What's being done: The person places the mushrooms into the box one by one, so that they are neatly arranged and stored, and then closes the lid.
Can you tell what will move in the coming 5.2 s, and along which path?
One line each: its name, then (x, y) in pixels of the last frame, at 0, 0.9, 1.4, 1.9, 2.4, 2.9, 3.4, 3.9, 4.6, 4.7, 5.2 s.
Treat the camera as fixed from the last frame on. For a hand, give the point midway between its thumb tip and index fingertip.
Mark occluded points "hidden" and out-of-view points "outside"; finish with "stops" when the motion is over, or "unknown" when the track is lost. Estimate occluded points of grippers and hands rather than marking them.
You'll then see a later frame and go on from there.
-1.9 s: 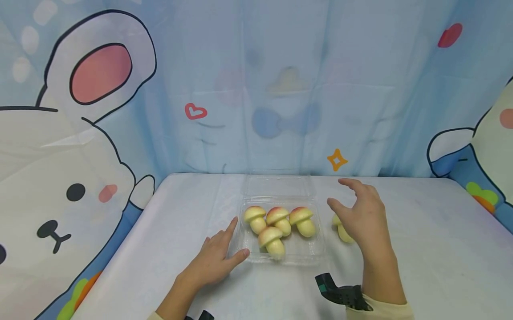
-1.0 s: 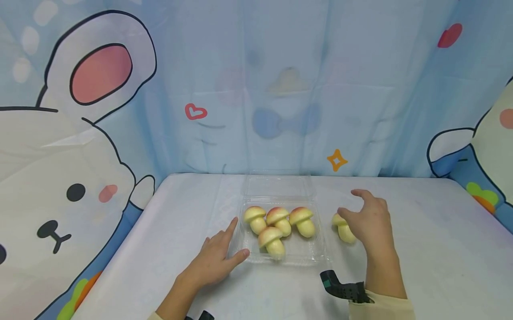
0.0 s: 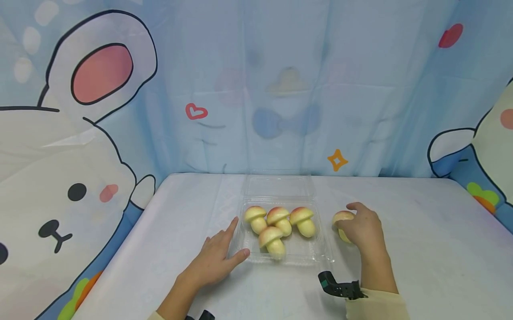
yellow mushroom with red-tinted cap: (344, 225) (345, 224) (347, 221) (348, 215) (349, 210) (347, 206) (337, 204) (327, 203) (314, 206) (313, 206) (310, 210)
right hand: (356, 213) (360, 217) (362, 213) (364, 208) (364, 203) (363, 199) (352, 198) (342, 197) (328, 200) (327, 201) (324, 204)

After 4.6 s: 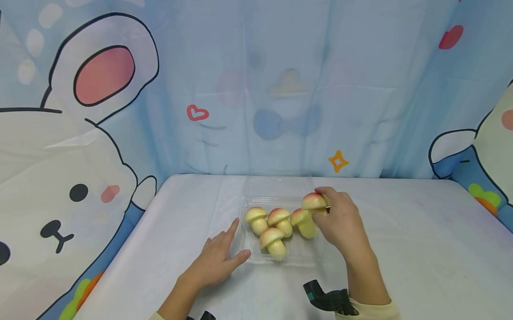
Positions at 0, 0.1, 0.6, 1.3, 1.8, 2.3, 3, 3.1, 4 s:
yellow mushroom with red-tinted cap: (315, 207) (314, 207) (311, 211) (307, 220) (303, 227) (299, 234) (298, 242) stops
right hand: (329, 201) (328, 202) (325, 205) (320, 214) (315, 223) (312, 228) (312, 235) stops

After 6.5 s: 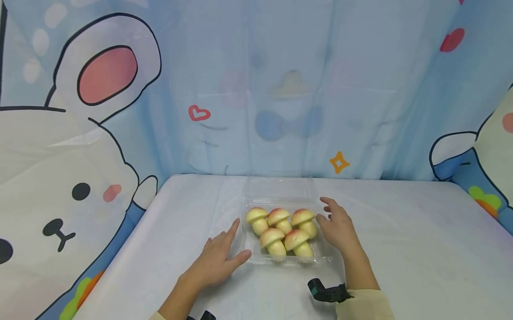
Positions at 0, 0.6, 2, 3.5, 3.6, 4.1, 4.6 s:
clear plastic box lid: (281, 188) (281, 188) (285, 171) (277, 181) (277, 186) (281, 210) (283, 215)

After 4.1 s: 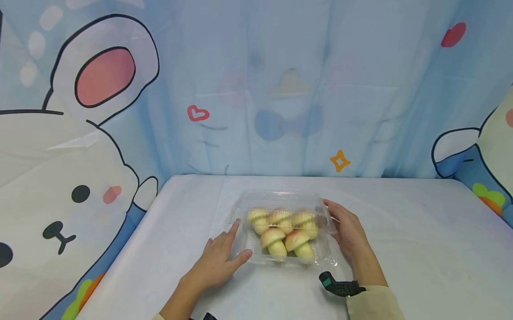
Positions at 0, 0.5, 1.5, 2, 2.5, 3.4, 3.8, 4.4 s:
clear plastic box lid: (281, 210) (283, 215) (283, 223) stops
right hand: (337, 199) (335, 200) (334, 202) (335, 205) (339, 215) (341, 227) stops

